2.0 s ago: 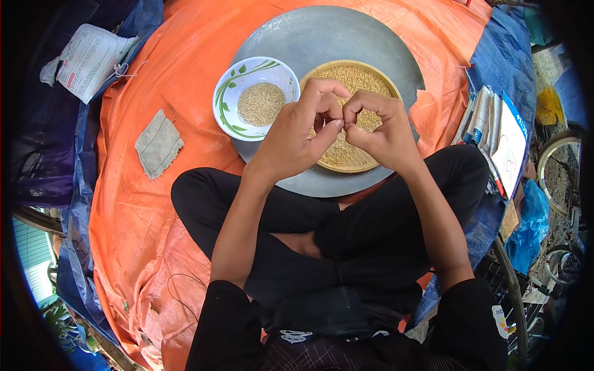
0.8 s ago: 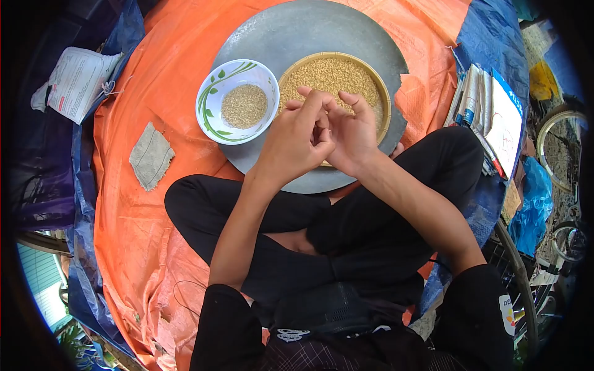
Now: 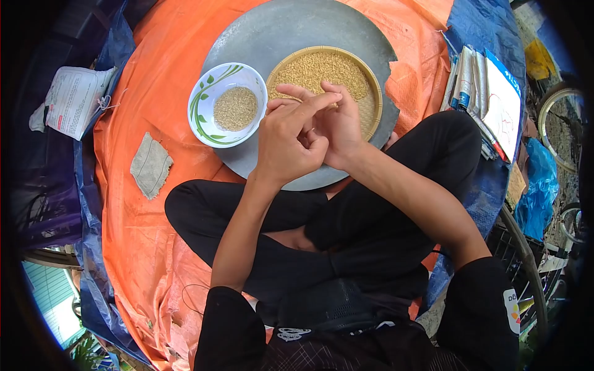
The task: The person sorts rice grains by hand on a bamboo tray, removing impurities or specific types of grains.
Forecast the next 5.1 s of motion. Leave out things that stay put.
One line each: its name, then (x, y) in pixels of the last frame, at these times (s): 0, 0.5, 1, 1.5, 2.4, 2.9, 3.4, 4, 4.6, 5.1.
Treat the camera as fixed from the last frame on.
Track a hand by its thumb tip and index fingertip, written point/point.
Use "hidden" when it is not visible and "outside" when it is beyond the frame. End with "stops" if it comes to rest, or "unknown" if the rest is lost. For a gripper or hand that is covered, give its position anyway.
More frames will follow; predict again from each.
left hand: (313, 131)/(335, 96) (293, 127)/(317, 92) (268, 164)/(269, 160) (341, 70)/(341, 67) (347, 65)/(346, 64) (320, 61)/(316, 61) (278, 117)/(274, 115) (314, 136)/(315, 134) (321, 134)/(320, 130) (323, 135)/(324, 132)
right hand: (326, 79)/(277, 88) (323, 78)/(274, 89) (300, 105)/(289, 112) (284, 127)/(282, 125) (282, 125)/(282, 124) (294, 108)/(291, 109) (342, 57)/(329, 64) (324, 67)/(314, 73) stops

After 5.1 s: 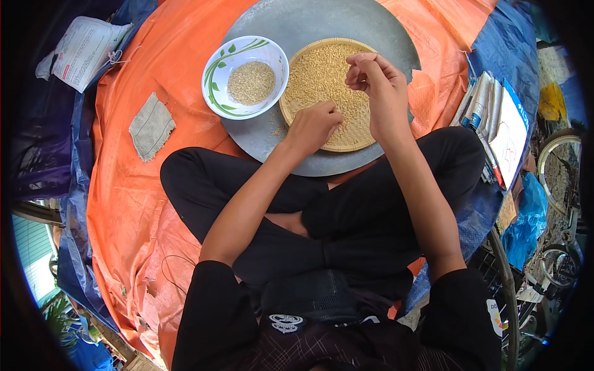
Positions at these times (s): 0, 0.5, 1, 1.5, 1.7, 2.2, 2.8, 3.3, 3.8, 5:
left hand: (336, 125)/(337, 123) (338, 132)/(338, 127) (339, 129)/(338, 126) (336, 121)/(332, 116) (339, 132)/(335, 129) (338, 132)/(335, 128) (333, 132)/(333, 129) (250, 72)/(245, 74) (336, 124)/(331, 120) (322, 83)/(323, 72)

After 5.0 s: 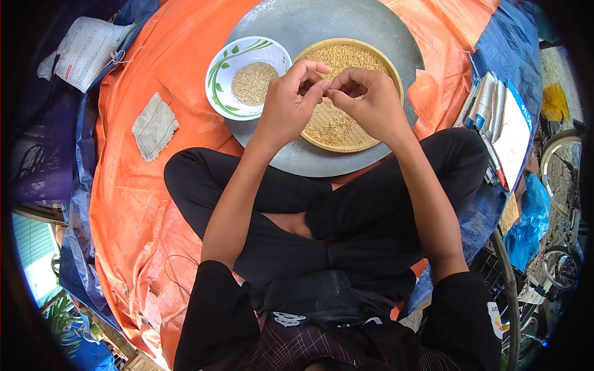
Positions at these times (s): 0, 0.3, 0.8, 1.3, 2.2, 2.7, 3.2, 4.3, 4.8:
left hand: (326, 83)/(327, 73) (325, 91)/(328, 83) (321, 90)/(320, 84) (325, 96)/(322, 94) (328, 103)/(322, 102) (327, 103)/(325, 110) (321, 88)/(324, 103) (339, 120)/(338, 115) (340, 119)/(337, 112)
right hand: (330, 91)/(332, 89) (335, 89)/(334, 90) (336, 92)/(339, 90) (337, 103)/(339, 95) (335, 106)/(338, 101) (334, 107)/(341, 103) (335, 104)/(336, 99) (362, 73)/(310, 72) (364, 75)/(311, 70)

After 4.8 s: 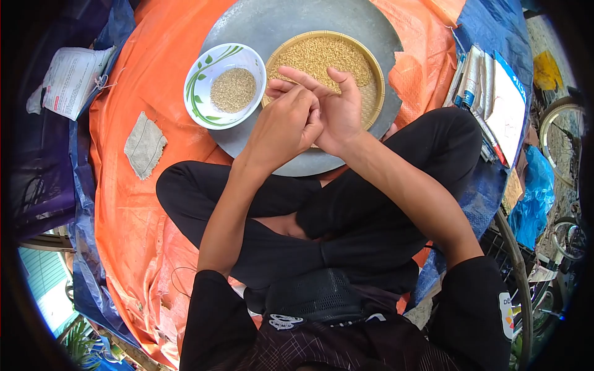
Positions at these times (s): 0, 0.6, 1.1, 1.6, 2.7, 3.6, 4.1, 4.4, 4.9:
small rice grain: hidden hidden hidden hidden hidden hidden (292, 101) (280, 98) (279, 112)
left hand: (314, 115)/(310, 109) (312, 119)/(306, 115) (298, 115)/(292, 108) (210, 137)/(207, 136) (285, 119)/(280, 116) (290, 112)/(286, 111) (287, 104)/(287, 99) (271, 103)/(271, 91) (273, 117)/(265, 87)
right hand: (332, 66)/(277, 70) (328, 68)/(272, 75) (326, 61)/(264, 74) (249, 35)/(220, 56) (314, 97)/(312, 75) (312, 109)/(316, 80) (310, 89)/(308, 75) (289, 96)/(288, 85) (290, 112)/(286, 103)

